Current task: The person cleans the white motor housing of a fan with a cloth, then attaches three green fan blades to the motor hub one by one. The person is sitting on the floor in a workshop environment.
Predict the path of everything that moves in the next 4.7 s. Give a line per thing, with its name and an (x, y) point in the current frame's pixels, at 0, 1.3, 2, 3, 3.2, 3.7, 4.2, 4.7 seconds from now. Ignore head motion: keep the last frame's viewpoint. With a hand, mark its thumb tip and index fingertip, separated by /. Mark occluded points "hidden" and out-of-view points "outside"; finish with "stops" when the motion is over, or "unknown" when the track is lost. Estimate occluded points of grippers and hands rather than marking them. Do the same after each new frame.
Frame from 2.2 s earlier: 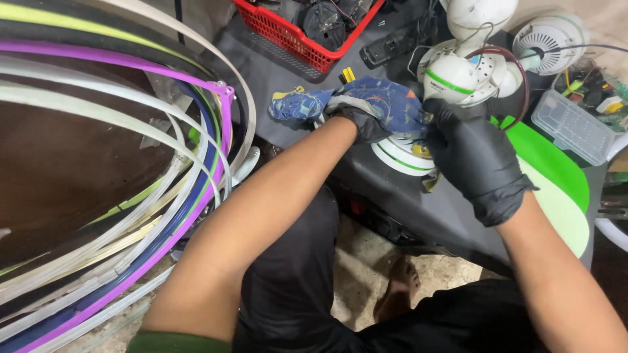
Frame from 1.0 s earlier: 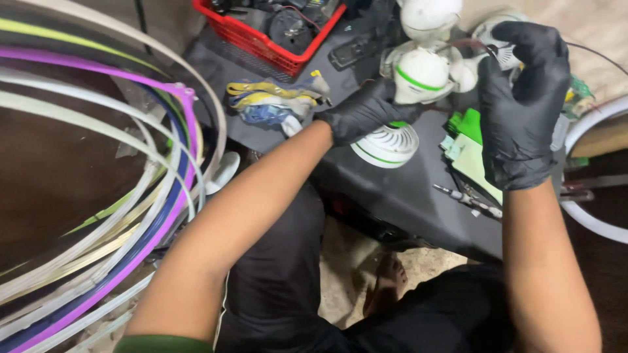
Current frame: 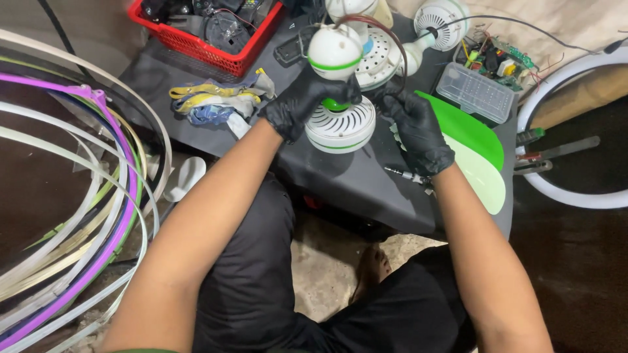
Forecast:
white fan motor housing with green trim: (338, 93) (323, 77) (343, 78) (339, 66) (339, 63) (329, 61) (344, 70) (333, 66)
pale green fan blade: (465, 173) (465, 173) (440, 144) (455, 134) (442, 137) (431, 142) stops
left hand: (353, 97)/(358, 66) (343, 73)/(326, 41) (364, 64)/(361, 53) (355, 37)/(342, 20) (363, 40)/(348, 19) (353, 39)/(324, 19) (369, 58)/(347, 32) (358, 52)/(325, 28)
right hand: (382, 98)/(373, 90) (399, 113)/(388, 92) (412, 161)/(418, 121) (410, 136)/(421, 86) (396, 143)/(406, 88) (376, 138)/(385, 88) (363, 135)/(379, 83) (358, 130)/(382, 83)

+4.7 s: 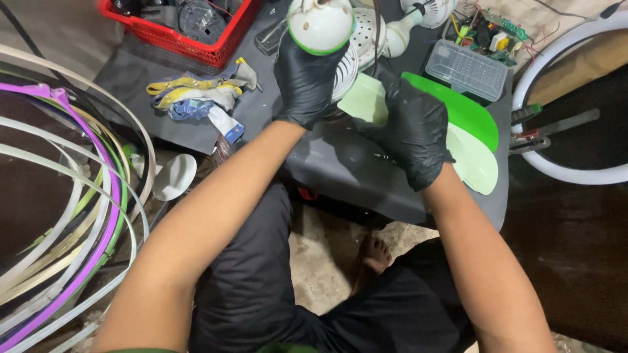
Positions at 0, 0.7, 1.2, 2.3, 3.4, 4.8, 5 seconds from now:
white fan motor housing with green trim: (323, 52) (312, 46) (276, 35) (292, 41) (316, 47) (304, 42) (301, 39)
pale green fan blade: (417, 126) (415, 124) (418, 107) (436, 93) (426, 121) (422, 109) (436, 103)
left hand: (348, 36)/(312, 12) (339, 34)/(310, 16) (293, 5)/outside (307, 7)/outside (339, 26)/(316, 12) (327, 21)/(306, 7) (324, 22)/(295, 5)
right hand: (352, 118)/(374, 68) (345, 124)/(363, 86) (387, 96)/(393, 77) (351, 91)/(356, 77) (344, 121)/(387, 71) (366, 125)/(374, 68) (376, 128)/(385, 68)

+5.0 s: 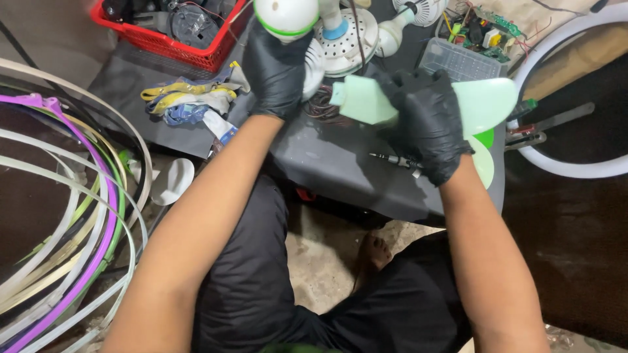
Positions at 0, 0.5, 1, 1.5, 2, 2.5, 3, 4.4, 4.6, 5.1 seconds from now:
white fan motor housing with green trim: (291, 42) (278, 44) (300, 53) (309, 59) (317, 64) (324, 65) (330, 68) (334, 65) stops
pale green fan blade: (428, 102) (447, 96) (435, 113) (426, 120) (420, 130) stops
bright green fan blade: (484, 137) (484, 137) (484, 137) (484, 137) (431, 96) (431, 98) (437, 100) (438, 103) stops
left hand: (314, 25)/(285, 8) (297, 18)/outside (317, 29)/(307, 15) (333, 43)/(320, 19) (340, 52)/(319, 17) (347, 56)/(321, 18) (350, 68)/(336, 39) (354, 64)/(346, 33) (353, 62)/(343, 28) (351, 60)/(343, 31)
right hand: (370, 128)/(377, 69) (435, 102)/(435, 86) (418, 111)/(419, 92) (406, 122)/(414, 92) (425, 84)/(420, 82) (424, 89)/(421, 81) (415, 97)/(403, 74) (412, 73)/(400, 69) (399, 85)/(399, 80) (406, 85)/(404, 68)

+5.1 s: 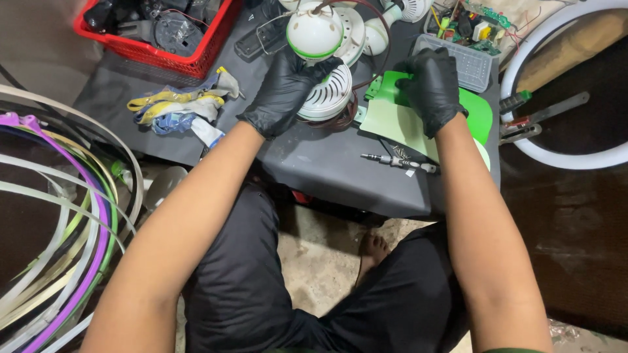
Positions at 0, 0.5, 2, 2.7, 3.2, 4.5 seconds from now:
white fan motor housing with green trim: (319, 64) (319, 63) (294, 53) (273, 50) (269, 47) (271, 42)
bright green fan blade: (435, 99) (418, 68) (423, 72) (416, 89) (408, 102) (406, 101)
left hand: (339, 62)/(330, 33) (340, 61)/(325, 31) (296, 23)/(300, 15) (270, 24)/(260, 11) (256, 26)/(240, 7) (280, 25)/(248, 7)
right hand: (399, 84)/(396, 66) (411, 65)/(405, 52) (391, 59)/(395, 75) (333, 100)/(343, 108) (321, 103)/(324, 109) (325, 93)/(337, 84)

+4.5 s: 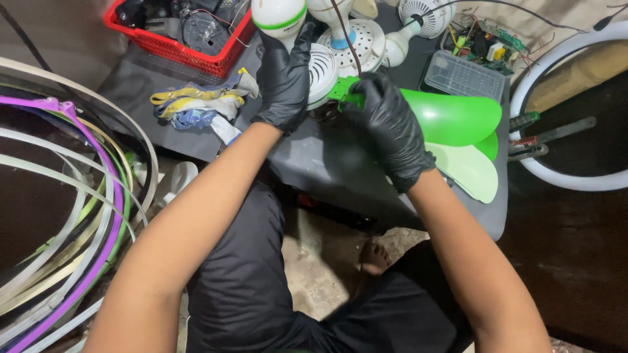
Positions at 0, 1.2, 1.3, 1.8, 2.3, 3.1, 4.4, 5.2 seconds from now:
white fan motor housing with green trim: (295, 46) (311, 46) (309, 45) (316, 47) (306, 43) (300, 62) (327, 77) (322, 68)
bright green fan blade: (422, 112) (426, 125) (425, 124) (425, 125) (422, 121) (420, 125) (399, 172) (425, 158)
left hand: (306, 31)/(275, 12) (326, 33)/(295, 11) (323, 30)/(293, 7) (335, 42)/(302, 12) (325, 33)/outside (324, 55)/(281, 29) (351, 70)/(320, 32) (343, 62)/(312, 31)
right hand: (345, 99)/(356, 91) (352, 123)/(365, 85) (354, 126)/(369, 77) (360, 129)/(379, 85) (359, 127)/(375, 76) (353, 138)/(375, 77) (363, 109)/(393, 129) (354, 150)/(379, 94)

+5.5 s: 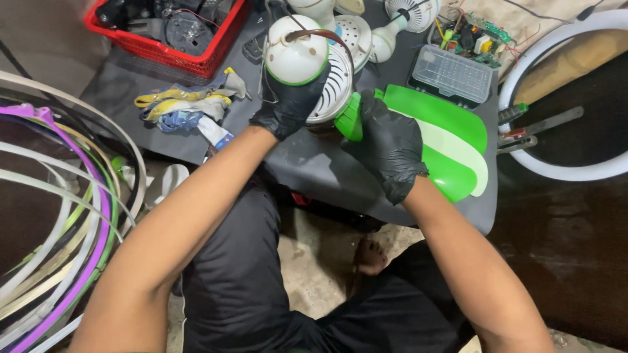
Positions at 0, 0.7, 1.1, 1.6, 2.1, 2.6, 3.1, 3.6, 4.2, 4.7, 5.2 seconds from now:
white fan motor housing with green trim: (308, 71) (292, 70) (313, 50) (343, 40) (321, 39) (311, 35) (317, 42) (327, 47) stops
bright green fan blade: (410, 154) (374, 170) (364, 175) (339, 175) (322, 166) (298, 168) (288, 168) stops
bright green fan blade: (437, 113) (437, 113) (437, 113) (437, 113) (437, 113) (437, 113) (424, 107) stops
left hand: (331, 66)/(298, 33) (310, 76)/(304, 55) (332, 47)/(314, 27) (360, 101)/(337, 36) (373, 65)/(329, 35) (335, 55)/(337, 42) (331, 59)/(335, 48) (341, 63)/(344, 45) stops
right hand: (341, 146)/(362, 92) (331, 134)/(335, 97) (336, 118)/(338, 86) (343, 112)/(349, 87) (325, 113)/(346, 75) (324, 117)/(319, 97) (427, 111)/(425, 97) (414, 119)/(433, 104) (411, 123)/(431, 96) (413, 122)/(429, 106) (422, 110)/(418, 106)

